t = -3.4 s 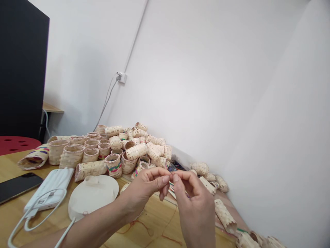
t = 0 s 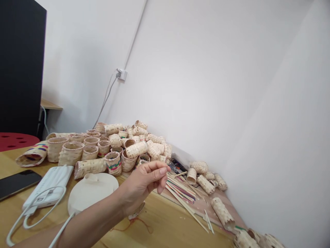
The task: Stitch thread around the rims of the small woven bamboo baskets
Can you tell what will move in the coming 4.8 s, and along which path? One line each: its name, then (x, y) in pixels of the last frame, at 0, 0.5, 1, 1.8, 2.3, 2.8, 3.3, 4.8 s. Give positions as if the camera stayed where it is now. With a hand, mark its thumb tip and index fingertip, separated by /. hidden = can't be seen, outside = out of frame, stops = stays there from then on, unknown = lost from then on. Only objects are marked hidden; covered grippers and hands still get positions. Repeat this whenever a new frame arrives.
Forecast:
orange thread: hidden hidden (191, 234) (177, 229) (166, 236) (165, 229) stops
left hand: (167, 168)/(169, 172) (167, 168)/(169, 171) (167, 167)/(169, 171) (168, 169)/(170, 173) (168, 168)/(170, 173) (171, 171)/(171, 180) (171, 172)/(170, 183) (171, 174)/(171, 183)

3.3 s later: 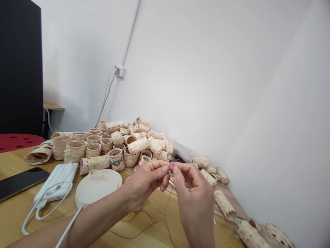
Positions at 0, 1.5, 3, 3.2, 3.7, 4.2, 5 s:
left hand: (170, 165)/(170, 176) (171, 167)/(171, 176) (171, 166)/(170, 176) (171, 167)/(170, 176) (171, 166)/(171, 176) (171, 167)/(171, 175) (168, 161)/(170, 164)

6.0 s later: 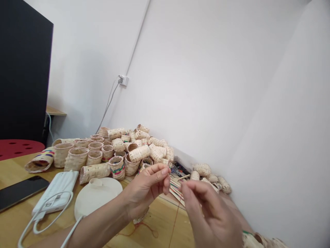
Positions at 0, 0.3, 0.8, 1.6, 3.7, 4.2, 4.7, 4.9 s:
sewing needle: (170, 170) (172, 175) (173, 177) (171, 174) (171, 172) (173, 178) stops
left hand: (170, 169)/(169, 174) (173, 175)/(172, 184) (173, 177)/(174, 185) (172, 175)/(170, 182) (171, 171)/(168, 178) (173, 176)/(170, 184) (174, 177)/(174, 184) (174, 176)/(173, 185)

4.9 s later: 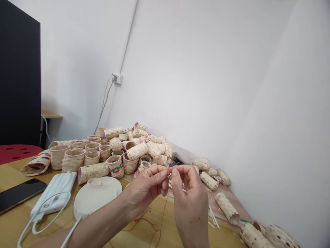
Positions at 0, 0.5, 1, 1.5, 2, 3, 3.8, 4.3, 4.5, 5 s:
orange thread: (161, 225) (161, 224) (162, 223) (163, 223) (163, 221) (162, 218) (162, 221) stops
left hand: (169, 170)/(169, 178) (169, 171)/(168, 179) (169, 171)/(169, 179) (170, 172)/(170, 180) (169, 172)/(169, 180) (169, 174)/(169, 181) (166, 168)/(169, 170) (166, 170)/(169, 174) (164, 170)/(167, 175) (167, 169)/(168, 171)
right hand: (174, 169)/(172, 174) (175, 170)/(171, 174) (175, 169)/(172, 174) (176, 169)/(173, 174) (174, 170)/(170, 174) (173, 170)/(175, 165) (174, 172)/(177, 159) (171, 173)/(174, 159) stops

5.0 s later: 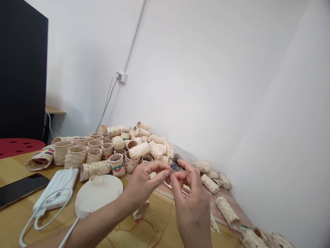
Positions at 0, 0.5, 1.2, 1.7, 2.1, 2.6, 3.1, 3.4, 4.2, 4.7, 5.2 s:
orange thread: (165, 227) (160, 227) (157, 225) (154, 219) (157, 218) (154, 220) (156, 220) (151, 216) (154, 221) (151, 220) (152, 222)
left hand: (172, 171)/(172, 173) (160, 160)/(160, 166) (161, 159)/(165, 157) (157, 155)/(165, 152) (169, 170)/(169, 173) (161, 159)/(160, 168) (171, 168)/(170, 167) (170, 166)/(167, 171) (165, 160)/(162, 166) (162, 157)/(160, 163) (160, 157)/(159, 163)
right hand: (176, 175)/(177, 161) (175, 173)/(177, 165) (174, 172)/(179, 165) (173, 172)/(178, 165) (171, 175)/(175, 165) (173, 172)/(176, 166) (170, 173)/(174, 167) (171, 172)/(171, 167) (179, 171)/(177, 174) (181, 172)/(178, 174) (183, 172)/(179, 174)

